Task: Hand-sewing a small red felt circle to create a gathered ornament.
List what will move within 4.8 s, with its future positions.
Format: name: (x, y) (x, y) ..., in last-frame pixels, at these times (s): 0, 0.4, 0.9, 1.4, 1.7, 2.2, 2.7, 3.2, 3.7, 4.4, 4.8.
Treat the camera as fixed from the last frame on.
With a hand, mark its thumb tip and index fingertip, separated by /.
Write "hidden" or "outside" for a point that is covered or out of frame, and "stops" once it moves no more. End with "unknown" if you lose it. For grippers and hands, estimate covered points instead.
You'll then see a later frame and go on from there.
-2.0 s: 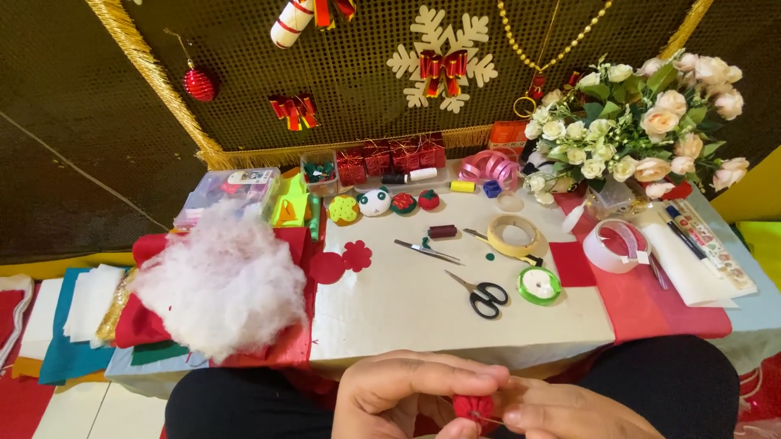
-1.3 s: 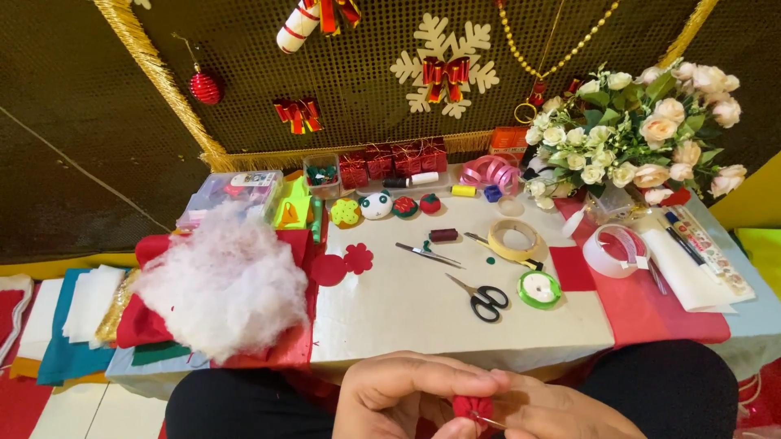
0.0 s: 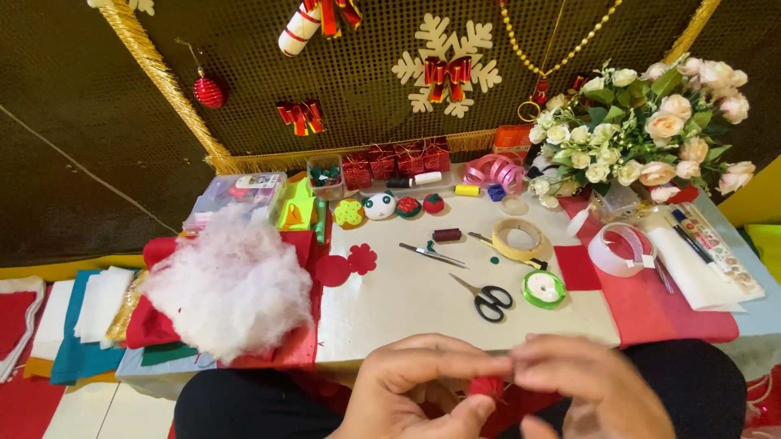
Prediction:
small red felt ball: (486, 389) (477, 376) (486, 390) (500, 427) (497, 436) outside outside (473, 412) (479, 424) (469, 414) (474, 425)
sewing needle with thread: hidden hidden hidden (510, 354) hidden hidden hidden hidden hidden (494, 415) (494, 420)
left hand: (492, 394)/(507, 362) (490, 393)/(481, 345) (485, 388)/(484, 369) (506, 431)/(512, 415) outside/(509, 427) outside outside/(487, 438) (474, 430)/(473, 376) (477, 434)/(468, 401) (472, 435)/(466, 389) outside/(476, 397)
right hand: (520, 406)/(516, 373) (488, 381)/(481, 385) (498, 353)/(488, 378) (527, 296)/(513, 308) (603, 264)/(602, 261) (651, 161)/(661, 164) (665, 151)/(676, 153) (510, 386)/(500, 364) (501, 396)/(499, 398) (528, 406)/(502, 391) (522, 418)/(507, 404)

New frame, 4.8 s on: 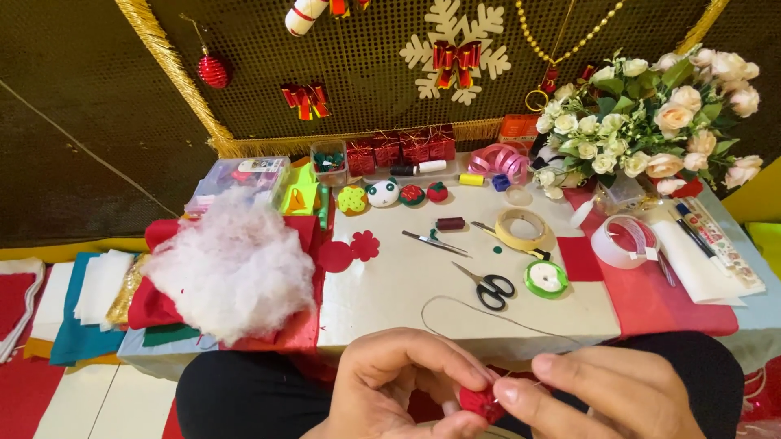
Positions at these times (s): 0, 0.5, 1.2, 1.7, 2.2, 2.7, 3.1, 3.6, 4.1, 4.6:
left hand: (477, 420)/(482, 375) (474, 422)/(483, 380) (472, 419)/(475, 377) (476, 419)/(483, 380) (477, 423)/(481, 384) (475, 423)/(481, 384) (475, 425)/(482, 386) (478, 420)/(481, 382) (479, 423)/(471, 376) (486, 425)/(468, 385)
right hand: (526, 398)/(512, 384) (506, 410)/(497, 388) (516, 428)/(493, 395) outside/(507, 395) outside/(509, 393) outside/(516, 392) outside/(505, 394) outside/(505, 392) (527, 419)/(496, 390) (542, 427)/(507, 382)

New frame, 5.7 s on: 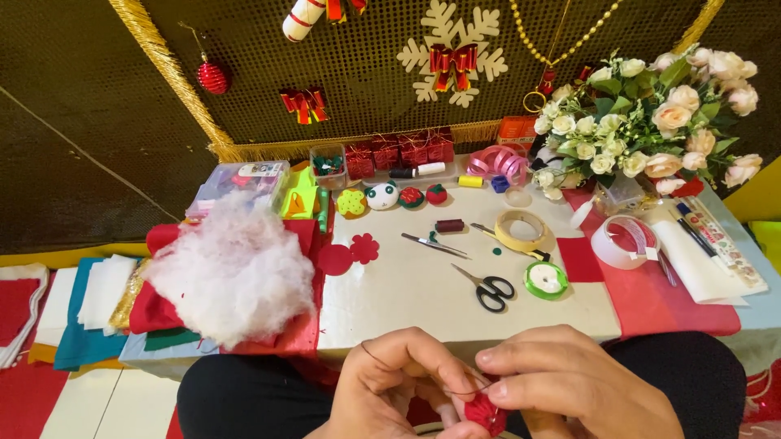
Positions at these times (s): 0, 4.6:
small red felt ball: (484, 413) (466, 373)
left hand: (481, 428)/(462, 389) (473, 393)/(472, 352)
right hand: (528, 408)/(493, 395) outside/(584, 400)

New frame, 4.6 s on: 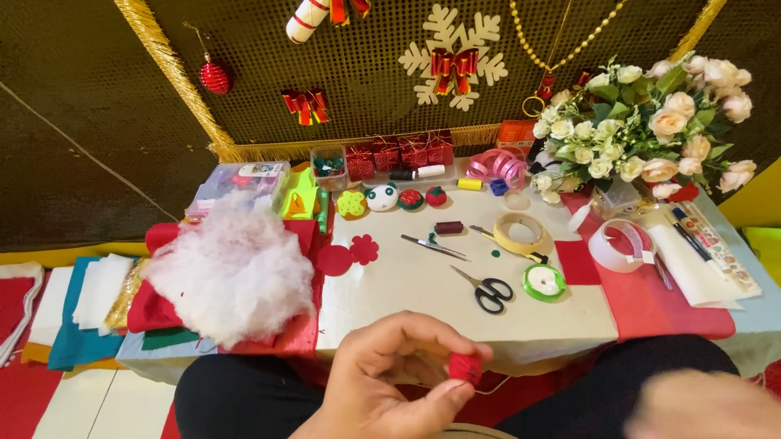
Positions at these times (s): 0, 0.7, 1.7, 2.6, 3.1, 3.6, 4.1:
small red felt ball: (465, 368) (466, 393) (467, 392) (468, 392) (460, 377) (467, 388) (462, 392)
sewing needle with thread: hidden (487, 395) (480, 392) (477, 392) (472, 390) (474, 396) (478, 391)
left hand: (472, 387)/(471, 348) (464, 412)/(470, 367) (464, 411)/(474, 368) (465, 411)/(462, 365) (465, 396)/(440, 363) (463, 408)/(454, 366) (460, 412)/(454, 369)
right hand: (611, 438)/(579, 398) (511, 390)/(502, 381) (505, 385)/(488, 373) (497, 377)/(479, 373) (492, 424)/(482, 384) (512, 414)/(490, 374) (505, 406)/(491, 371)

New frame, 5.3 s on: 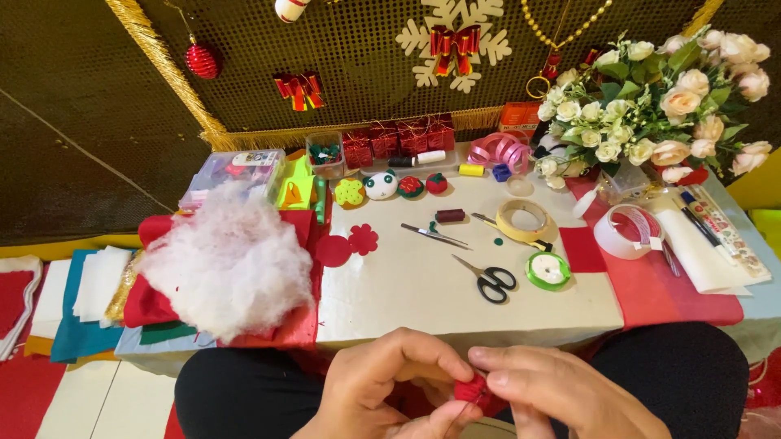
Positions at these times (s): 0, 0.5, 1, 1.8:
small red felt ball: (473, 391) (463, 367) (441, 332) (429, 311)
left hand: (475, 414)/(464, 371) (470, 383)/(453, 354) (449, 335)/(438, 324) (426, 294)/(432, 301)
right hand: (520, 412)/(489, 375) (490, 419)/(486, 390) (478, 393)/(482, 400) (509, 308)/(500, 297)

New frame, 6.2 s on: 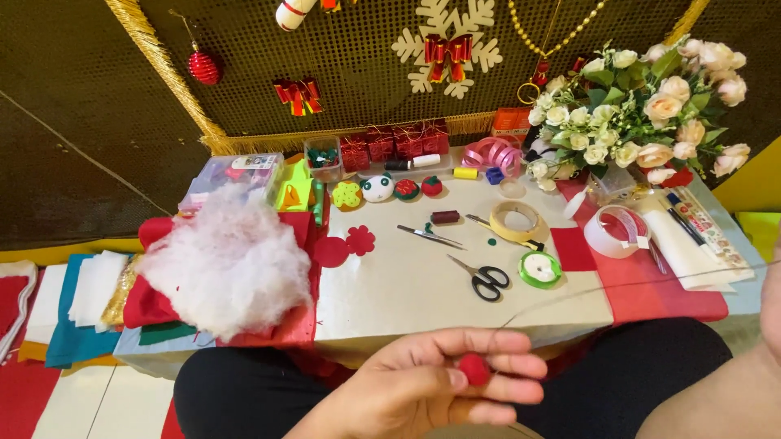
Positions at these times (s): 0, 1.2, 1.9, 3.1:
small red felt ball: (473, 370) (458, 349) (449, 358) (443, 381)
left hand: (479, 374)/(527, 344) (463, 373)/(455, 327) (453, 376)/(446, 344) (448, 406)/(436, 360)
right hand: outside (473, 349)/(492, 316) (477, 350)/(480, 350) (513, 423)/(531, 427)

